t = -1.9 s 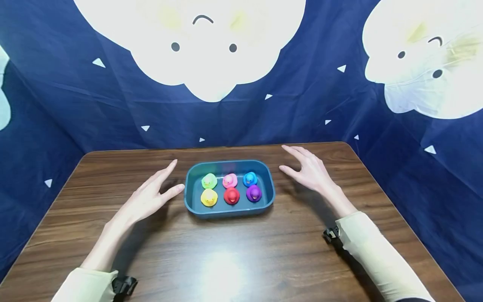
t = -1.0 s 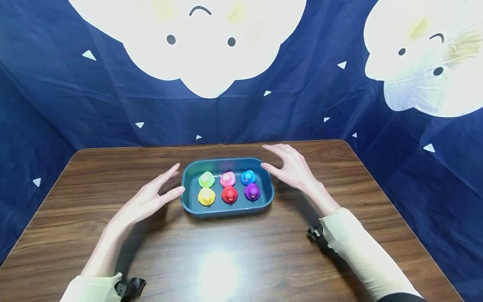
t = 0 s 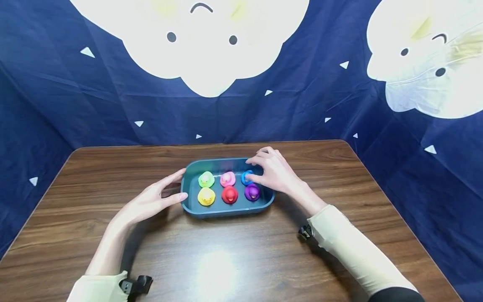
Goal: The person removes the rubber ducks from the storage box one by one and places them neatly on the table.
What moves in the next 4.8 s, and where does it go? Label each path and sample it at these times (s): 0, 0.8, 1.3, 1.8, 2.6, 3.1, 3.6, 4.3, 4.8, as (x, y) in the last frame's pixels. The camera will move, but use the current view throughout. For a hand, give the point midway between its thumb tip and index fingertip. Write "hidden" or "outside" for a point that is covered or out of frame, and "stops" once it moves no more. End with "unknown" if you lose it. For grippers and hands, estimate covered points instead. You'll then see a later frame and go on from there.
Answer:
blue rubber duck: (247, 178) (248, 177) (248, 177) (248, 177) (248, 173) (252, 168) (258, 164) (272, 161) (281, 162)
right hand: (240, 171) (238, 176) (238, 177) (238, 177) (239, 172) (243, 168) (250, 164) (265, 159) (274, 161)

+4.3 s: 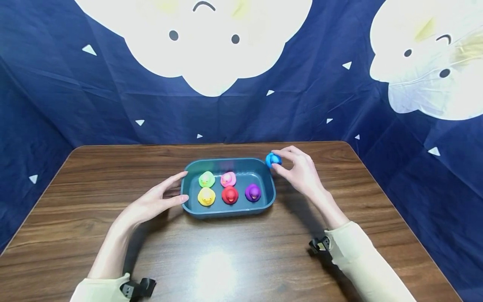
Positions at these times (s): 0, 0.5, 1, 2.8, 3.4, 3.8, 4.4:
blue rubber duck: (273, 161) (282, 163) (286, 167) (283, 172) stops
right hand: (266, 159) (276, 161) (280, 164) (277, 170) (281, 161) (274, 163) (259, 173)

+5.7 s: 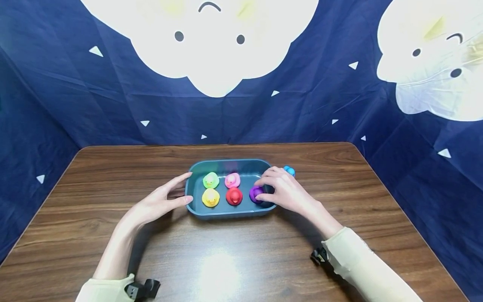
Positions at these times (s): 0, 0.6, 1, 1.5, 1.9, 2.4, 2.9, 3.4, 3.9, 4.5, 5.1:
purple rubber duck: (257, 195) (257, 194) (257, 194) (257, 194) (257, 192) (257, 188) (261, 182) (268, 175) (279, 171) (295, 168) (306, 169)
right hand: (249, 194) (248, 196) (248, 196) (249, 196) (248, 193) (250, 188) (255, 182) (262, 176) (273, 172) (291, 168) (301, 168)

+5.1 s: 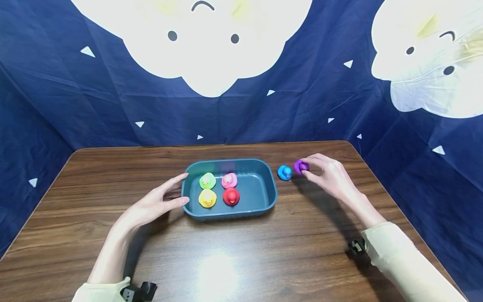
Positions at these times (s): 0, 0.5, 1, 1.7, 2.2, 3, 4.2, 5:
right hand: (297, 167) (298, 167) (295, 170) (294, 171) (295, 170) (300, 158) (256, 162) (232, 174)

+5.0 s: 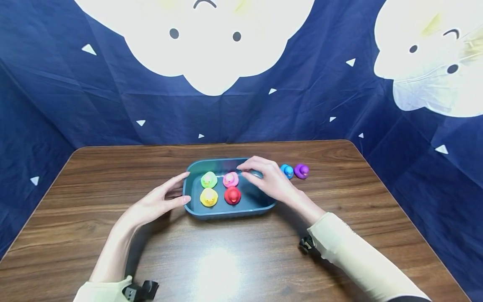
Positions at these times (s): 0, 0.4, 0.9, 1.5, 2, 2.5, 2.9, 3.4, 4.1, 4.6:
red rubber duck: (232, 195) (232, 195) (232, 195) (232, 195) (233, 196) (233, 196) (235, 196) (238, 194) (248, 187) (258, 181)
right hand: (234, 173) (227, 180) (224, 188) (223, 196) (223, 197) (224, 196) (225, 194) (227, 193) (240, 187) (250, 181)

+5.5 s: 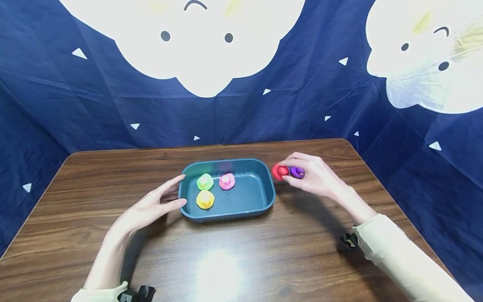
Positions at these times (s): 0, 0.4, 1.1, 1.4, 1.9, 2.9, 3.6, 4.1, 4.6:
red rubber duck: (280, 172) (290, 170) (305, 166) (310, 166) (315, 167) (313, 170) stops
right hand: (275, 173) (285, 170) (302, 167) (307, 167) (312, 166) (309, 170) (308, 169) (309, 162) (305, 157)

